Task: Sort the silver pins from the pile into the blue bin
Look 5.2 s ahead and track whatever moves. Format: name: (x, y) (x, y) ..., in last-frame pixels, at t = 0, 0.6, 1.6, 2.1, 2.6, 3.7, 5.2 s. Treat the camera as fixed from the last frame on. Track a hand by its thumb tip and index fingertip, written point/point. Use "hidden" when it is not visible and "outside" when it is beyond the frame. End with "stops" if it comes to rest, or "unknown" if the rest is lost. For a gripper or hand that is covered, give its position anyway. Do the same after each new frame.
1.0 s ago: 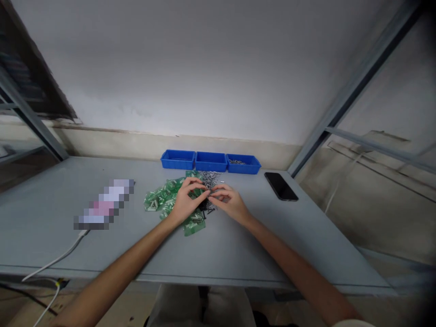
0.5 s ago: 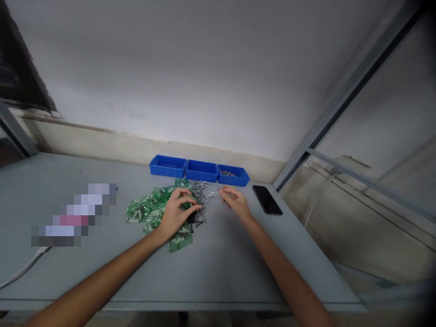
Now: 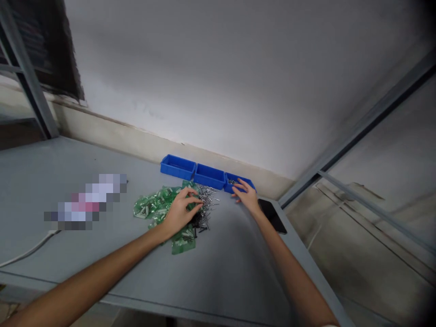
silver pin: hidden hidden (209, 205) (206, 208) (207, 214) (208, 210) hidden
left hand: (202, 204)/(204, 204) (207, 211)/(208, 213) (205, 206)/(205, 202) (205, 208)/(204, 208) (208, 216)/(205, 216) (208, 209)/(207, 209) (204, 210)/(207, 208)
right hand: (232, 188)/(236, 179) (217, 203)/(217, 203) (213, 206)/(211, 205) (207, 212)/(204, 212) (207, 215)/(206, 212) (210, 213)/(209, 214) (229, 200)/(227, 192)

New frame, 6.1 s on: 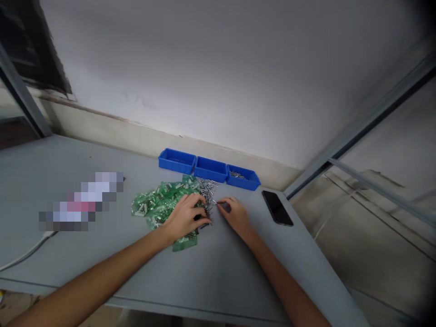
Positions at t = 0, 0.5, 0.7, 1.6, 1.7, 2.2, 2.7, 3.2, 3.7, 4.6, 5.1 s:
silver pin: (215, 203) (219, 204) (218, 210) (218, 214) (222, 212) (227, 203) (246, 179) hidden hidden hidden hidden
left hand: (211, 221)/(206, 219) (207, 210)/(205, 210) (210, 210)/(205, 208) (207, 205)/(204, 204) (208, 206)/(204, 204) (209, 209)/(207, 207) (208, 208)/(206, 208) (206, 206)/(207, 206) (211, 212)/(199, 218) (212, 209)/(212, 207) (212, 212)/(213, 211)
right hand: (219, 204)/(218, 204) (218, 203)/(216, 203) (215, 205)/(214, 205) (210, 211)/(209, 210) (213, 208)/(212, 207) (228, 197)/(224, 194) (247, 177)/(245, 175) (217, 209)/(215, 206) (220, 207)/(219, 204) (212, 212)/(207, 210) (220, 205)/(218, 208)

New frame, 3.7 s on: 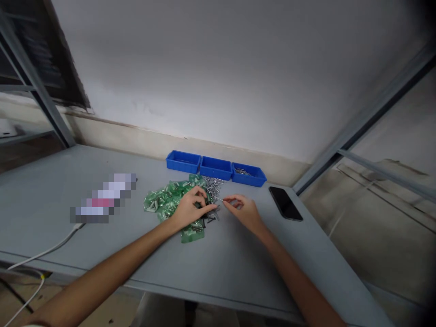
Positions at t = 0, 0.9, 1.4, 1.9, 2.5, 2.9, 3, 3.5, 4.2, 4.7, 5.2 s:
silver pin: (223, 201) (216, 204) (223, 205) (219, 203) (216, 203) (219, 204) (220, 199) (245, 172) hidden hidden hidden
left hand: (216, 206)/(205, 212) (216, 203)/(217, 202) (217, 206)/(217, 206) (215, 209)/(218, 206) (214, 201)/(215, 201) (216, 203)/(215, 201) (215, 202)/(214, 197) (208, 196)/(209, 195) (207, 195)/(208, 195) (208, 196)/(210, 198) (209, 197)/(211, 200)
right hand: (225, 202)/(225, 200) (217, 206)/(213, 206) (225, 200)/(223, 203) (223, 202)/(218, 201) (218, 206)/(217, 208) (222, 202)/(221, 204) (226, 197)/(224, 199) (248, 172)/(247, 169) (220, 205)/(215, 197) (220, 205)/(216, 202) (220, 204)/(216, 202)

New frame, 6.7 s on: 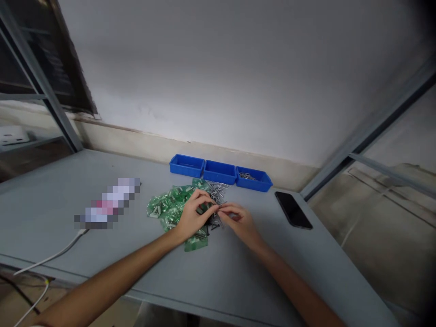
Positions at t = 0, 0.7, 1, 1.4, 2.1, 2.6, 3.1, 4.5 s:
silver pin: (219, 209) (247, 181) hidden hidden hidden hidden hidden hidden
silver pin: hidden hidden hidden hidden (228, 206) (220, 211) (223, 210) hidden
left hand: (218, 207)/(217, 206) (214, 209)/(211, 208) (215, 207)/(205, 211) (214, 207)/(211, 208) (216, 209)/(214, 209) (220, 210)/(216, 217) (221, 211)/(221, 210) (223, 230)/(227, 231)
right hand: (219, 213)/(218, 214) (253, 178)/(252, 177) (234, 203)/(232, 193) (228, 210)/(223, 205) (229, 208)/(228, 207) (219, 214)/(217, 211) (226, 209)/(224, 210) (227, 198)/(223, 189)

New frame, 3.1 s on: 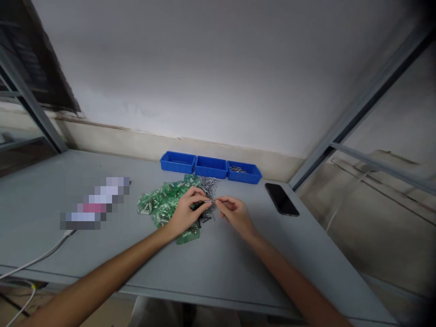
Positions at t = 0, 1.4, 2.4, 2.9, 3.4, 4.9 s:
left hand: (211, 203)/(212, 203) (214, 221)/(218, 222) (207, 207)/(205, 209) (207, 207)/(207, 207) (211, 211)/(207, 210) (208, 206)/(206, 205)
right hand: (216, 201)/(215, 202) (219, 191)/(214, 183) (219, 193)/(216, 192) (219, 200)/(217, 199) (218, 199)/(218, 197) (226, 192)/(224, 194)

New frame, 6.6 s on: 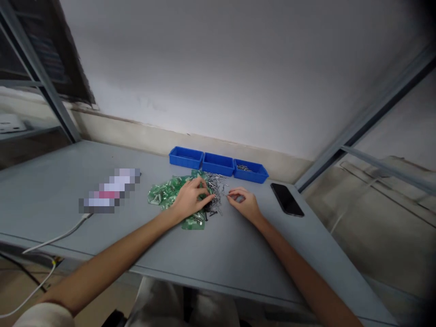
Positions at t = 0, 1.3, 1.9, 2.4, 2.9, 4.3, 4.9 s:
silver pin: (227, 195) (220, 198) (219, 196) (223, 198) (235, 190) hidden hidden
left hand: (214, 196)/(210, 198) (219, 201)/(218, 199) (217, 196)/(217, 196) (222, 203)/(218, 201) (218, 199)/(220, 200) (220, 199)/(219, 200) (216, 195)/(218, 197)
right hand: (227, 196)/(227, 197) (221, 197)/(220, 198) (217, 201)/(215, 202) (229, 192)/(223, 192) (243, 185)/(238, 184) (224, 200)/(223, 192) (224, 201)/(224, 196)

